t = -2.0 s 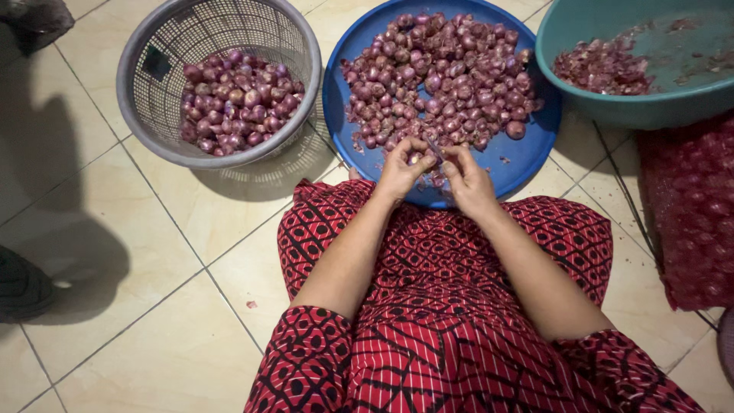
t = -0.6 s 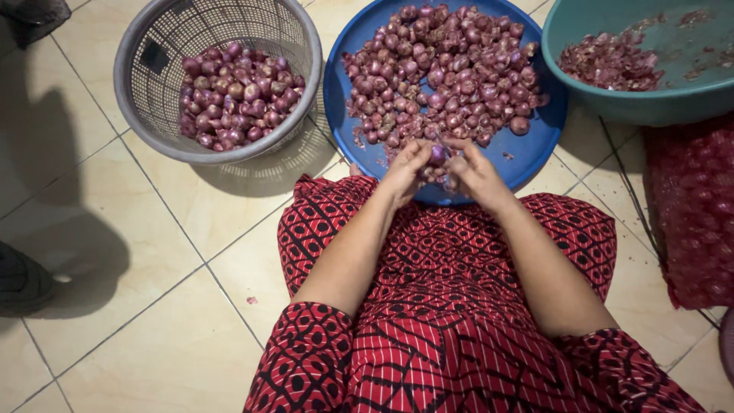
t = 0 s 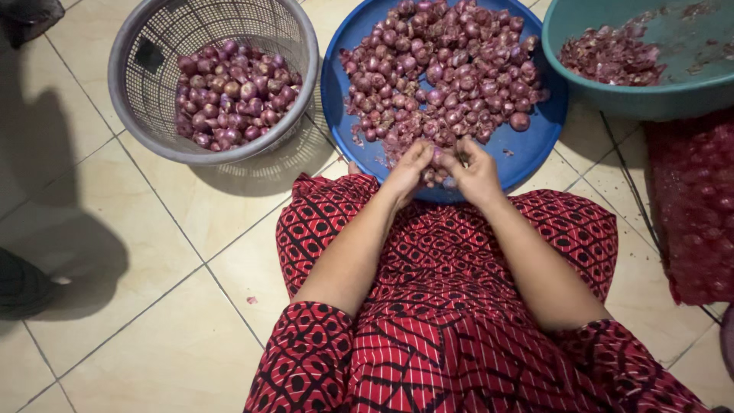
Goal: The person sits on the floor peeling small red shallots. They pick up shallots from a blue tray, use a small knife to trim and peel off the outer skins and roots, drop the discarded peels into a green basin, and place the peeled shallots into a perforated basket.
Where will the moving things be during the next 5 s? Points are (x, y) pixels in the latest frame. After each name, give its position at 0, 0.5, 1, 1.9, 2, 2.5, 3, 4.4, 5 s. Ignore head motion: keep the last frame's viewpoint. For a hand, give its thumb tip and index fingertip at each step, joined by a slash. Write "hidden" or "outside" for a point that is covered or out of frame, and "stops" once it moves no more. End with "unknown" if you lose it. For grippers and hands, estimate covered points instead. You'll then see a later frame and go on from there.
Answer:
small paring knife: (461, 156) (442, 150) (467, 151) (468, 146) (467, 148) (463, 143) (458, 140) (452, 148) (464, 145)
small red shallot: hidden hidden hidden hidden hidden (436, 139) (434, 136) (433, 141) (406, 132)
left hand: (431, 146)/(439, 151) (431, 147)/(431, 145) (440, 159)/(438, 144) (396, 125)/(400, 122) (397, 132)/(397, 130) (430, 137)/(430, 134) (426, 136)/(423, 131) (433, 152)/(427, 132) (410, 130)/(407, 121)
right hand: (445, 155)/(449, 155) (451, 158)/(445, 149) (455, 151)/(455, 148) (454, 153)/(456, 142) (453, 154)/(456, 142) (440, 149)/(448, 130) (458, 140)/(454, 126) (455, 147)/(447, 136) (464, 140)/(458, 129)

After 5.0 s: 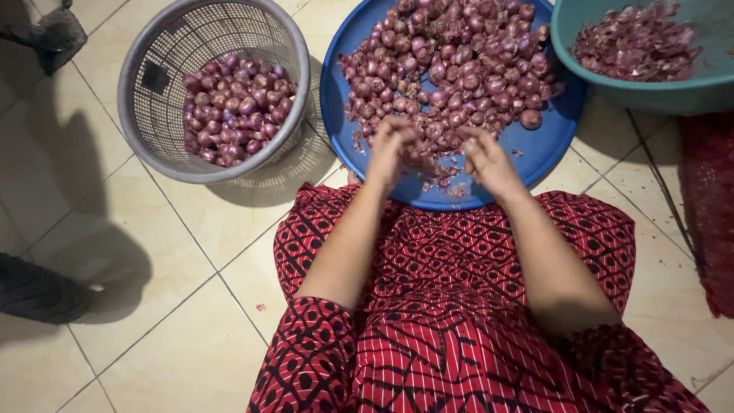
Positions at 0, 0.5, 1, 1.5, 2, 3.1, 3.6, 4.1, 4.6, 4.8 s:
small paring knife: (468, 149) (463, 153) (467, 151) (468, 141) (469, 137) (457, 157) (472, 143) (471, 137) (454, 155) (467, 143)
small red shallot: hidden (410, 138) (451, 149) (439, 147) (439, 147) (444, 155) (433, 152) (446, 151) (434, 153) (432, 148)
left hand: (410, 135)/(408, 126) (420, 139)/(413, 134) (448, 148)/(450, 142) (439, 147)/(439, 137) (446, 156)/(438, 136) (447, 156)/(443, 149) (452, 162)/(438, 129) (451, 160)/(446, 142) (440, 160)/(437, 144) (436, 156)/(427, 133)
right hand: (467, 145)/(461, 132) (460, 152)/(456, 144) (449, 158)/(456, 146) (449, 153)/(453, 141) (453, 147)/(456, 144) (451, 151)/(451, 147) (458, 144)/(460, 140) (458, 144)/(455, 141) (449, 147)/(446, 137) (447, 146)/(450, 138)

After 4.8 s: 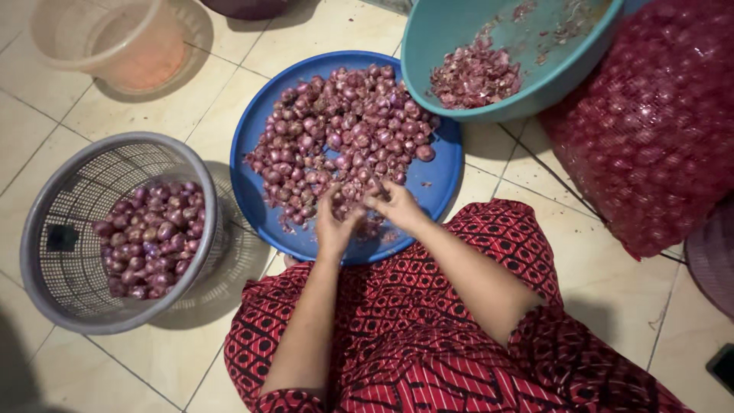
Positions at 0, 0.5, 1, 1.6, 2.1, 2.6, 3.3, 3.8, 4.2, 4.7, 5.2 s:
small paring knife: (381, 192) (385, 192) (385, 188) (381, 207) (395, 185) (389, 198) (384, 185) (367, 207) (366, 207) (367, 195) (362, 205)
left hand: (359, 212)/(344, 195) (360, 206)/(364, 199) (356, 201)/(362, 195) (347, 195)/(354, 196) (182, 189)/(153, 198) (316, 199)/(314, 196) (366, 210)/(357, 195) (356, 208)/(345, 196) (357, 208)/(349, 201) (369, 213)/(360, 202) (357, 209)/(348, 203)
right hand: (365, 200)/(366, 192) (371, 196)/(369, 196) (373, 201)/(373, 188) (365, 217)/(366, 202) (383, 195)/(381, 188) (380, 205)/(380, 199) (370, 198)/(370, 193) (367, 212)/(358, 197) (367, 210)/(364, 203) (374, 196)/(373, 199) (368, 210)/(363, 201)

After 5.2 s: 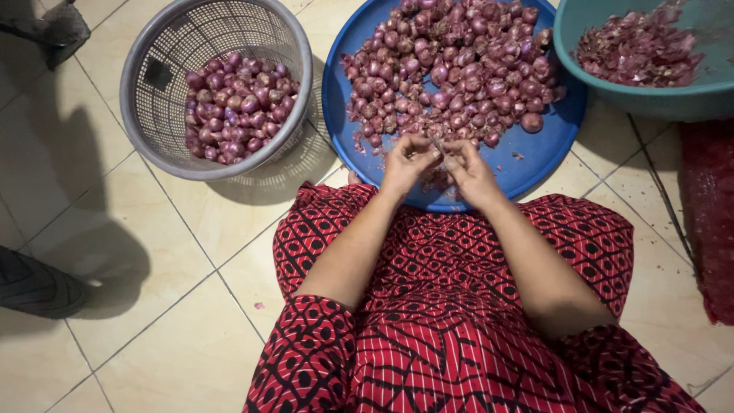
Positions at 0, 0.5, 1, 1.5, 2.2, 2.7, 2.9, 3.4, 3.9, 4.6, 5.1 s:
small paring knife: (443, 151) (456, 151) (462, 152) (474, 141) (474, 142) (469, 152) (470, 150) (473, 163) (455, 149) (454, 148) (444, 144)
small red shallot: hidden (364, 115) (423, 138) (446, 150) hidden hidden hidden hidden hidden hidden hidden
small pinkish shallot: hidden hidden hidden hidden hidden (366, 114) (409, 129) (443, 135) (440, 136) (441, 141) (437, 142)
left hand: (435, 154)/(428, 144) (378, 123)/(375, 117) (435, 135)/(433, 132) (447, 150)/(450, 142) (325, 77)/(292, 51) (377, 118)/(369, 112) (417, 131)/(411, 117) (443, 140)/(445, 127) (435, 139)/(436, 128) (438, 145)/(435, 130) (439, 147)/(430, 135)
right hand: (447, 158)/(445, 148) (458, 155)/(454, 147) (447, 157)/(454, 143) (459, 149)/(459, 142) (461, 147)/(461, 145) (458, 153)/(459, 144) (447, 155)/(455, 140) (468, 139)/(465, 127) (459, 149)/(452, 132) (458, 150)/(452, 132) (451, 155)/(447, 140)

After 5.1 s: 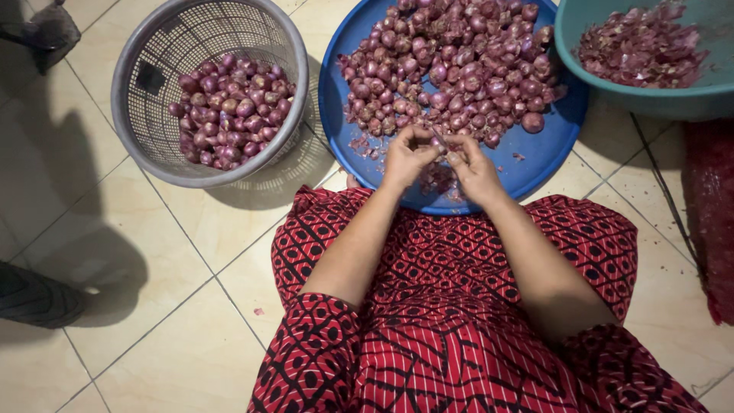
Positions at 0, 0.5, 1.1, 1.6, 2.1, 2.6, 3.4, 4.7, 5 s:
small paring knife: (444, 146) (458, 148) (460, 150) (449, 154) (487, 128) (535, 121) (504, 125) (452, 151) (447, 143)
large round shallot: (532, 122) (532, 122) (532, 122) (532, 122) (532, 122) (521, 127) (494, 128) (433, 147) (428, 140)
left hand: (438, 148)/(429, 136) (437, 141)/(439, 128) (430, 140)/(428, 127) (439, 147)/(433, 137) (445, 148)/(444, 144) (444, 146)/(443, 146) (455, 149)/(457, 148) (435, 157)/(434, 127) (428, 148)/(425, 125)
right hand: (450, 157)/(447, 142) (463, 149)/(456, 133) (463, 149)/(458, 132) (453, 155)/(448, 138) (478, 124)/(486, 113) (510, 128)/(530, 116) (483, 137)/(501, 115) (451, 151)/(443, 129) (451, 155)/(447, 130)

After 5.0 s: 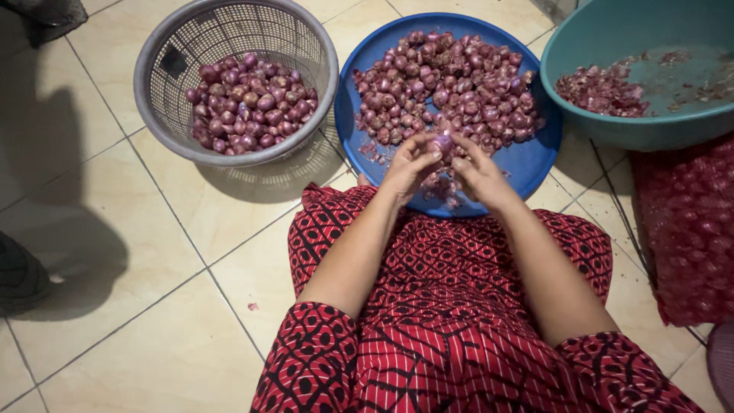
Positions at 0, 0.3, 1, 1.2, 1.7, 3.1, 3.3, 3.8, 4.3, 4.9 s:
small paring knife: (455, 150) (463, 149) (469, 139) (473, 140) (461, 161) (468, 163) (455, 161) (465, 165) (475, 157) (432, 152)
large round shallot: (440, 145) (444, 145) (442, 154) (444, 155) (444, 158) (445, 161) (443, 162) (453, 171) (274, 99) (270, 104)
left hand: (437, 154)/(433, 135) (436, 155)/(434, 139) (444, 165)/(440, 149) (445, 166)/(444, 151) (445, 165)/(439, 144) (440, 161)/(439, 147) (437, 159)/(441, 151) (454, 172)/(456, 161) (383, 99)/(348, 69) (415, 150)/(408, 141)
right hand: (459, 160)/(455, 139) (468, 155)/(459, 143) (451, 146)/(453, 144) (457, 148)/(455, 150) (463, 166)/(459, 146) (472, 168)/(465, 149) (464, 177)/(458, 154) (464, 164)/(462, 154) (463, 156)/(470, 147) (419, 155)/(427, 149)

